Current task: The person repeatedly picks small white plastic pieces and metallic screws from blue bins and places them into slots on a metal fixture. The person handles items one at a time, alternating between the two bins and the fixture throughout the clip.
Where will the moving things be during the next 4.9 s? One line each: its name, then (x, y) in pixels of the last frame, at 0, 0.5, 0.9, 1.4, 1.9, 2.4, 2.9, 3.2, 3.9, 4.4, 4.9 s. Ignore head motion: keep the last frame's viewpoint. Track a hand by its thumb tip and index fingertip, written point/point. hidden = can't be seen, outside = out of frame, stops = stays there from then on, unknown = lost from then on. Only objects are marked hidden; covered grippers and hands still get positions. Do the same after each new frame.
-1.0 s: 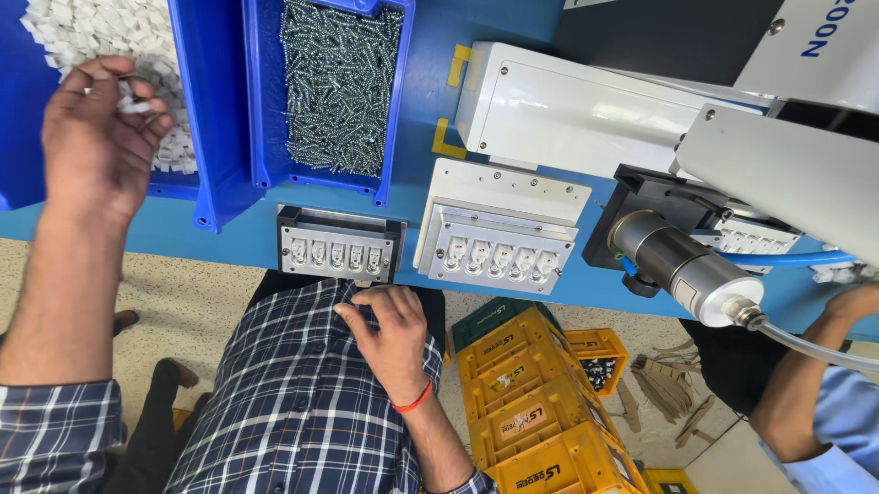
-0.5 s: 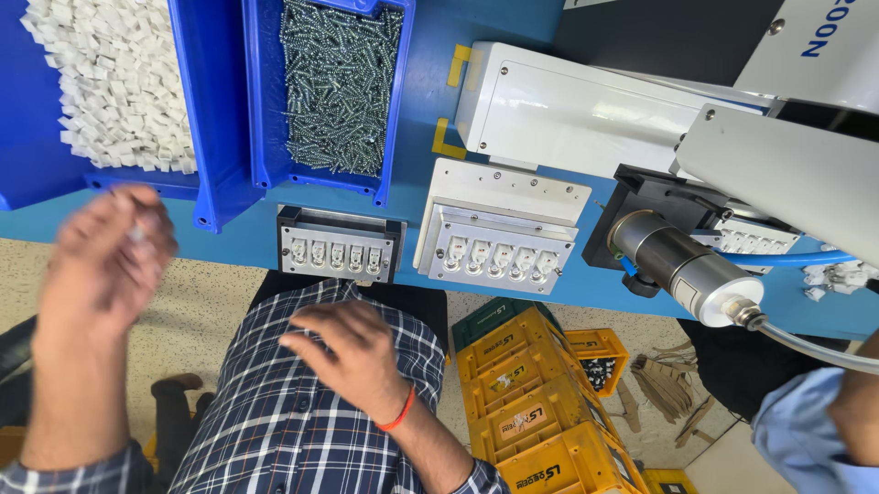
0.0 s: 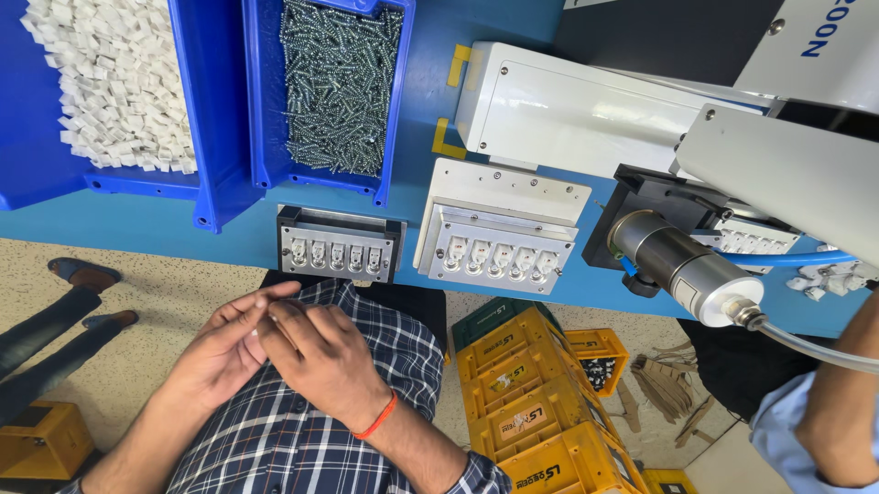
handful of small white plastic pieces: (191, 261) (233, 284) (261, 300) (255, 292) (273, 292) (303, 288) (290, 280) (275, 288) (285, 284) (288, 287) (262, 293)
small white plastic piece: hidden hidden (372, 273) (375, 264) (376, 262) (375, 254) stops
left hand: (258, 303)/(290, 291) (280, 301)/(308, 296) (259, 275)/(266, 279) (268, 288)/(279, 283) (278, 291)/(295, 284) (304, 290)/(319, 272) (307, 283)/(321, 266) (277, 281)/(300, 269) (282, 287)/(297, 277) (287, 282)/(306, 268) (257, 276)/(275, 275)
right hand: (272, 336)/(270, 322) (291, 334)/(290, 326) (372, 276)/(370, 266) (377, 269)/(378, 260) (377, 264)/(379, 254) (354, 283)/(361, 269) (363, 272)/(364, 261) (357, 264)/(357, 253) (350, 265)/(353, 252) (331, 273)/(330, 261) (334, 263)/(335, 253)

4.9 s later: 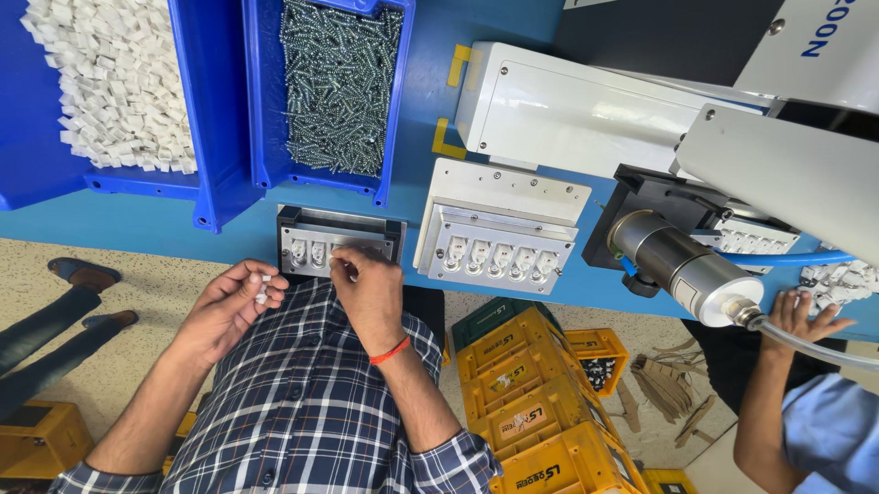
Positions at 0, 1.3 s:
right hand: (334, 261)/(335, 252) (318, 265)/(317, 255)

